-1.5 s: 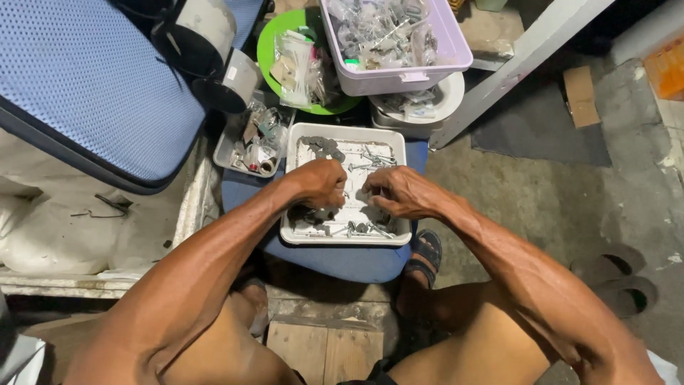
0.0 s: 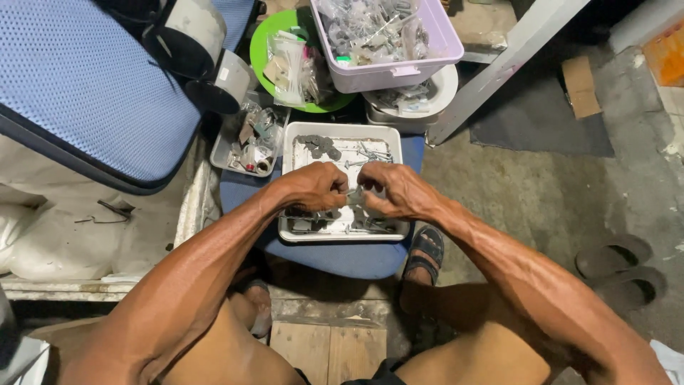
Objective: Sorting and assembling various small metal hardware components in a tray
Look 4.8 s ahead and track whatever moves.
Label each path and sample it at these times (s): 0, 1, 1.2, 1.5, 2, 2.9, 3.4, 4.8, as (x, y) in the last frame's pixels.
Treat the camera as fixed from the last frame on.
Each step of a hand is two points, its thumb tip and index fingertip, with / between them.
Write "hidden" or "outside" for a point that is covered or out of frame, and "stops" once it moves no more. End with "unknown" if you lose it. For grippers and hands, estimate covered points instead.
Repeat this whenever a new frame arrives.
silver nail: (355, 194) (375, 159) (387, 154) (391, 154) hidden hidden hidden hidden
left hand: (341, 202)/(335, 205) (372, 164)/(370, 158) (358, 170)/(353, 165) (364, 152)/(371, 150) (332, 120)/(337, 120) (326, 160)/(322, 164) (329, 182)/(325, 180) (365, 147)/(363, 148)
right hand: (366, 196)/(362, 188) (384, 157)/(382, 157) (410, 153)/(402, 154) (406, 158)/(403, 158) (372, 168)/(368, 164) (369, 169)/(364, 165) (397, 207)/(383, 203) (371, 152)/(371, 138)

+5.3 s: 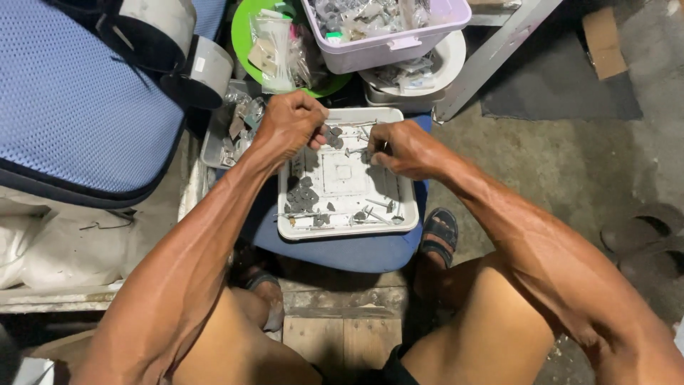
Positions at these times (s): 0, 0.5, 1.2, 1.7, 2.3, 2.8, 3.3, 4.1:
silver nail: (381, 203) (381, 203) (381, 203) (378, 180) (374, 152) (372, 143) stops
left hand: (320, 116)/(324, 115) (314, 117)/(317, 115) (365, 198)/(364, 198) (383, 205)/(379, 200) (368, 159)/(367, 159) (361, 149)/(362, 152) (369, 153)/(364, 154) (382, 151)/(378, 138)
right hand: (374, 160)/(375, 156) (352, 132)/(339, 122) (397, 170)/(396, 168) (400, 151)/(399, 140) (380, 153)/(379, 147) (383, 142)/(381, 138) (377, 143)/(375, 146) (386, 143)/(381, 141)

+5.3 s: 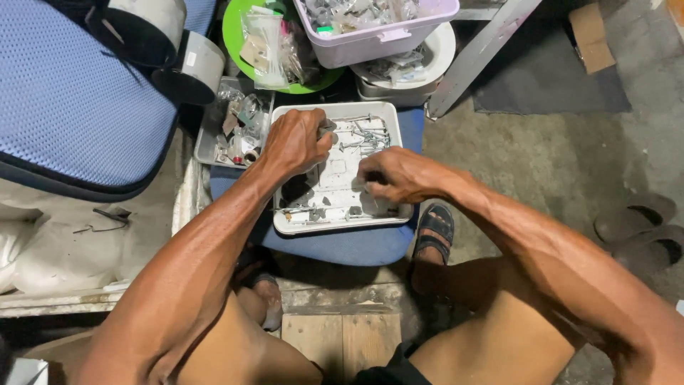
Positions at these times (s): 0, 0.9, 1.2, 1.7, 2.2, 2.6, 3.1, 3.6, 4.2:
silver nail: hidden (365, 139) (361, 136) (367, 154) hidden hidden hidden hidden hidden
silver nail: hidden hidden hidden hidden hidden hidden (361, 174) (366, 146) (368, 134)
left hand: (330, 137)/(325, 129) (356, 145)/(360, 147) (367, 144)/(370, 131) (351, 154)/(347, 152) (319, 123)/(322, 108) (328, 135)/(326, 128) (329, 136)/(322, 144) (363, 144)/(363, 148) (359, 141)/(363, 143)
right hand: (366, 192)/(367, 190) (371, 141)/(369, 138) (375, 136)/(371, 134) (381, 157)/(381, 160) (403, 173)/(396, 168) (369, 204)/(363, 203) (368, 179)/(366, 177) (375, 139)/(379, 139) (378, 138)/(371, 132)

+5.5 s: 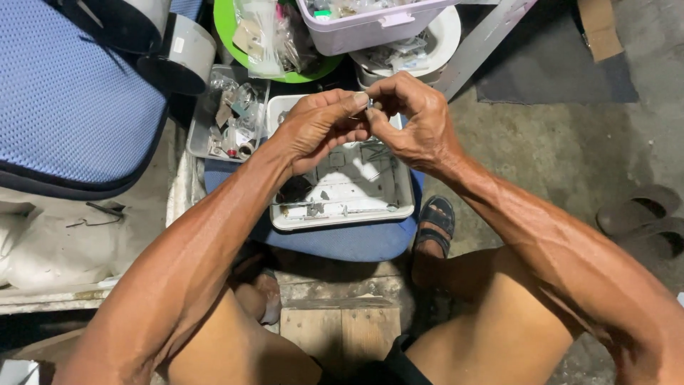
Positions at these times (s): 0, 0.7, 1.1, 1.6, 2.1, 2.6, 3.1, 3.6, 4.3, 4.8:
silver nail: (371, 104) (361, 119) (356, 128) (367, 122) (365, 120) hidden hidden hidden hidden hidden
silver nail: (383, 207) (383, 207) (383, 207) (383, 207) (383, 207) (383, 207) (383, 207) (378, 176) (370, 123) (375, 125)
left hand: (365, 101)/(368, 104) (368, 116)/(364, 112) (356, 131)/(355, 125) (360, 127)/(364, 116) (364, 124)/(370, 114) (339, 112)/(335, 104) (324, 126)/(328, 126) (328, 144)/(329, 146) (358, 138)/(349, 145) (359, 138)/(364, 136)
right hand: (372, 109)/(369, 99) (368, 121)/(367, 113) (362, 133)/(363, 126) (374, 127)/(367, 120) (366, 118)/(365, 107) (380, 152)/(376, 145) (396, 192)/(389, 189) (396, 206)/(402, 202) (380, 123)/(379, 120) (392, 130)/(385, 122)

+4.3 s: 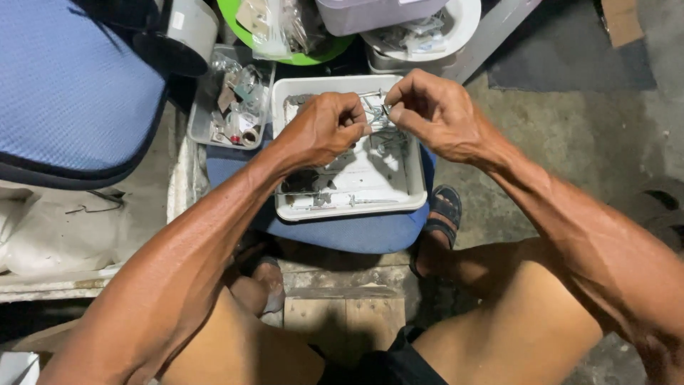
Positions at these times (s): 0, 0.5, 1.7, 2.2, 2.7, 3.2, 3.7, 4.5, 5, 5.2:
pile of silver nails: (385, 134) (385, 134) (385, 134) (385, 134) (385, 134) (385, 134) (385, 134) (380, 119) (366, 127) (367, 142)
pile of dark gray washers: (300, 102) (300, 102) (300, 102) (300, 102) (300, 102) (300, 102) (318, 109) (331, 114) (334, 121) (334, 129)
silver nail: (383, 111) (388, 112) (385, 107) (394, 86) (398, 94) (414, 119) hidden hidden hidden hidden
dark gray washer: (386, 110) (395, 114) hidden (385, 85) (383, 89) (316, 81) hidden hidden hidden hidden
left hand: (368, 127)/(359, 134) (370, 126)/(374, 125) (369, 114)/(367, 114) (393, 88)/(380, 61) (383, 94)/(379, 80) (315, 73)/(320, 59) (346, 101)/(347, 98) (338, 114)/(346, 98) (335, 132)/(338, 117) (336, 133)/(339, 125)
right hand: (393, 111)/(392, 108) (405, 119)/(398, 110) (385, 115)/(387, 105) (393, 89)/(389, 86) (402, 101)/(395, 106) (425, 117)/(428, 126) (375, 167)/(377, 166) (381, 131)/(376, 102) (361, 134)/(363, 114) (372, 147)/(367, 139)

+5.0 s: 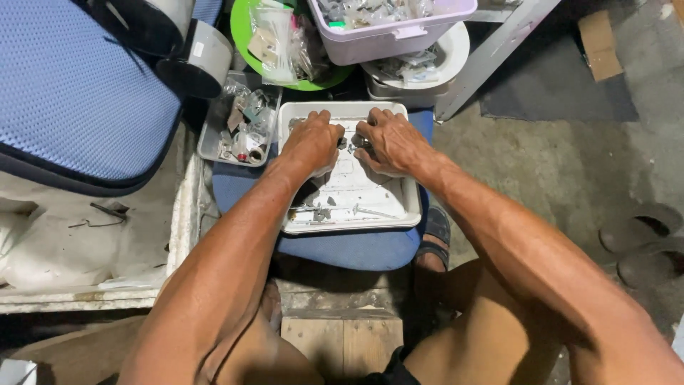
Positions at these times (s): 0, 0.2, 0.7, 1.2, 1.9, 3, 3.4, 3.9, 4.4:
pile of silver nails: (366, 148) (366, 161) (373, 196) (377, 197) (368, 207) (383, 199) stops
pile of dark gray washers: (336, 141) (337, 149) (335, 155) (340, 158) stops
left hand: (336, 152)/(339, 138) (337, 153)/(340, 146) (329, 141)/(335, 133) (337, 162)/(338, 151) (309, 161)/(314, 158) (320, 189)/(319, 178) (315, 187)/(319, 181) (335, 152)/(334, 160) (343, 141)/(346, 146)
right hand: (361, 154)/(363, 136) (371, 167)/(366, 159) (374, 197)/(387, 205) (396, 198)/(382, 190) (368, 221)/(371, 218) (362, 185)/(364, 180) (387, 163)/(389, 159) (390, 159)/(382, 165) (374, 157)/(365, 159)

